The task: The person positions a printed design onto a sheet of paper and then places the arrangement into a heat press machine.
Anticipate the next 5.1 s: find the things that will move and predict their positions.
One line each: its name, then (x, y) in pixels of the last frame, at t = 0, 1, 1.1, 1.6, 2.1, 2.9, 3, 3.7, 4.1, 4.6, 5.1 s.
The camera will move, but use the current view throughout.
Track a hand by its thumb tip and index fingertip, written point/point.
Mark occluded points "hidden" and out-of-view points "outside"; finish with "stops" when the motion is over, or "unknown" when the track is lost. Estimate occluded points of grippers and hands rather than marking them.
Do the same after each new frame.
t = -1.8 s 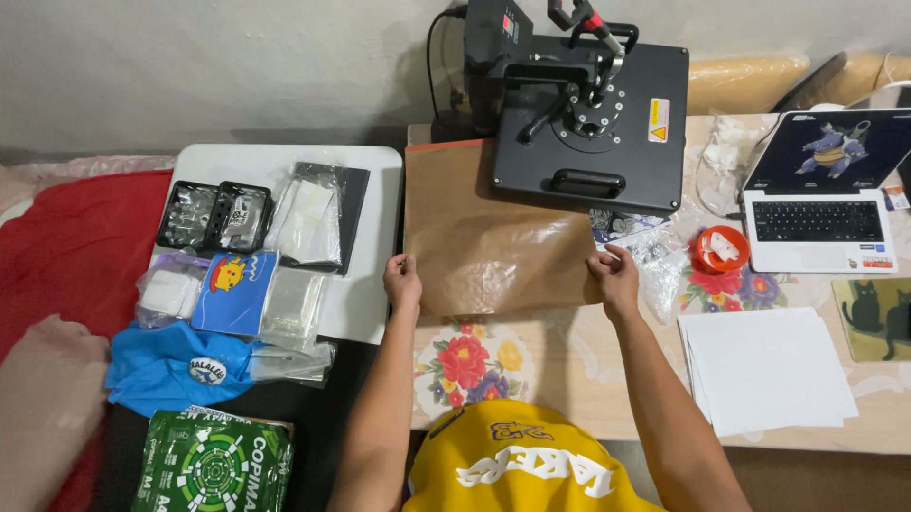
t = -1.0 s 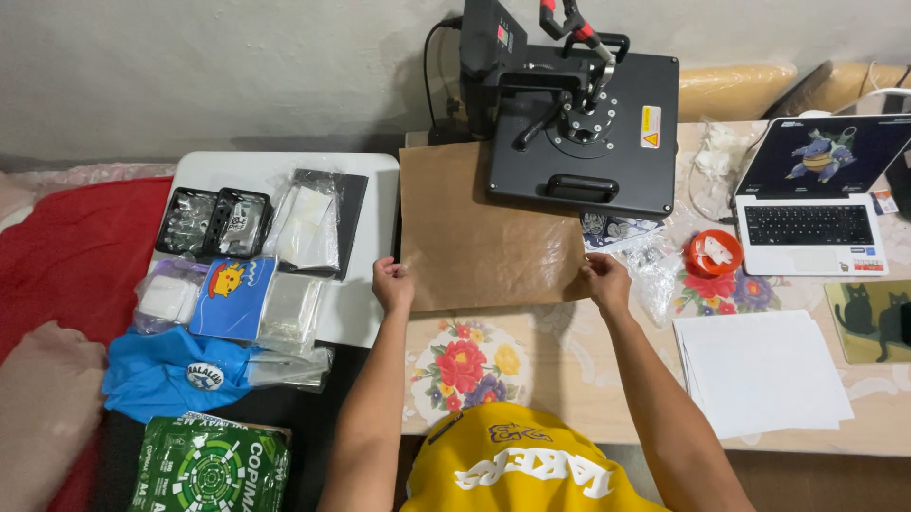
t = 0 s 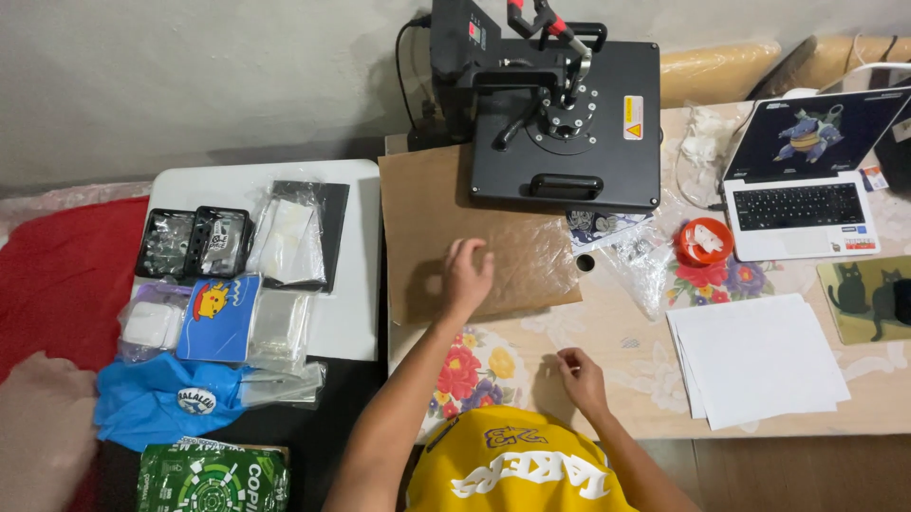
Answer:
black heat press with red-handled lever: (564, 121) (555, 148) (550, 165) (486, 214) (468, 218) stops
left hand: (487, 255)/(483, 243) (579, 223)/(551, 215) (562, 233)/(532, 233) (416, 250)/(407, 221) (394, 207)/(380, 209) (391, 208)/(379, 210) (390, 208)/(378, 210) (390, 211)/(381, 213) (404, 216)/(371, 197) (494, 68)/(464, 55) (493, 65)/(475, 59)
right hand: (557, 359)/(558, 353) (555, 378)/(553, 380) (554, 378)/(553, 380) (601, 286)/(603, 286) (543, 198)/(560, 179) (528, 149)/(521, 100) (528, 147)/(522, 99) (542, 175)/(562, 166) (546, 189)/(560, 186) stops

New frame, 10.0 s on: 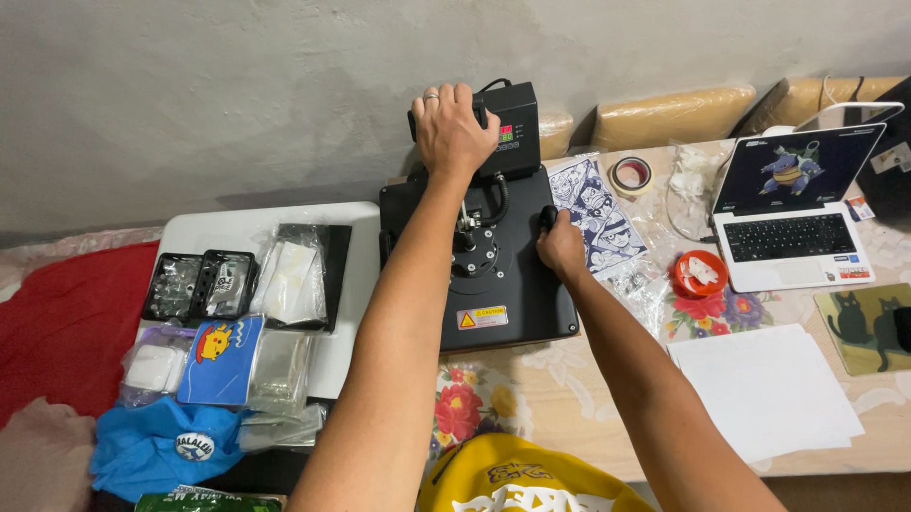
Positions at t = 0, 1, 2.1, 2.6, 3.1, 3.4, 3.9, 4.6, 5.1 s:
left hand: (484, 112)/(466, 108) (484, 111)/(466, 108) (483, 111)/(465, 110) (483, 111)/(465, 109) (482, 111)/(464, 109) (483, 115)/(464, 104) (487, 137)/(463, 101) (506, 191)/(476, 198) (508, 194)/(478, 195)

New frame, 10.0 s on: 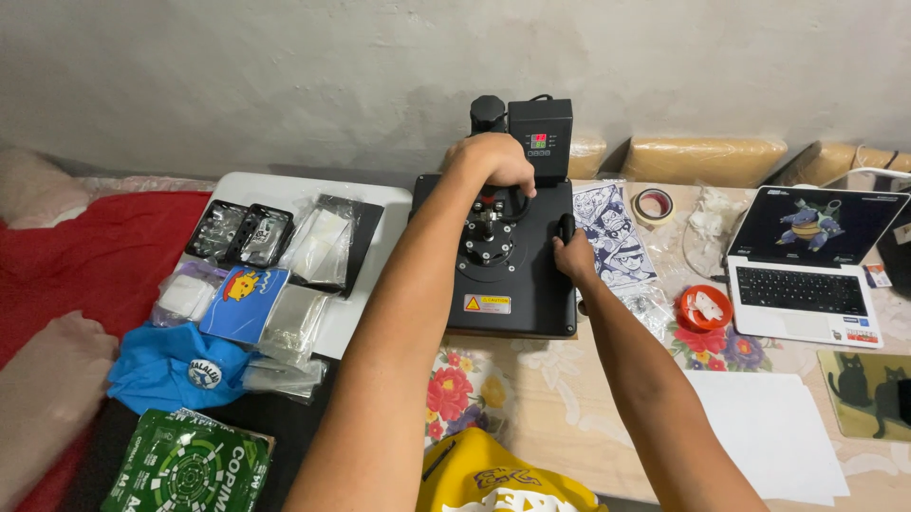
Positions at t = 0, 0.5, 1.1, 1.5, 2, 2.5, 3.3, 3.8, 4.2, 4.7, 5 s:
left hand: (532, 193)/(508, 174) (524, 195)/(504, 174) (529, 193)/(509, 176) (532, 204)/(507, 187) (524, 266)/(508, 261) (523, 311)/(508, 305) (523, 311)/(506, 315) stops

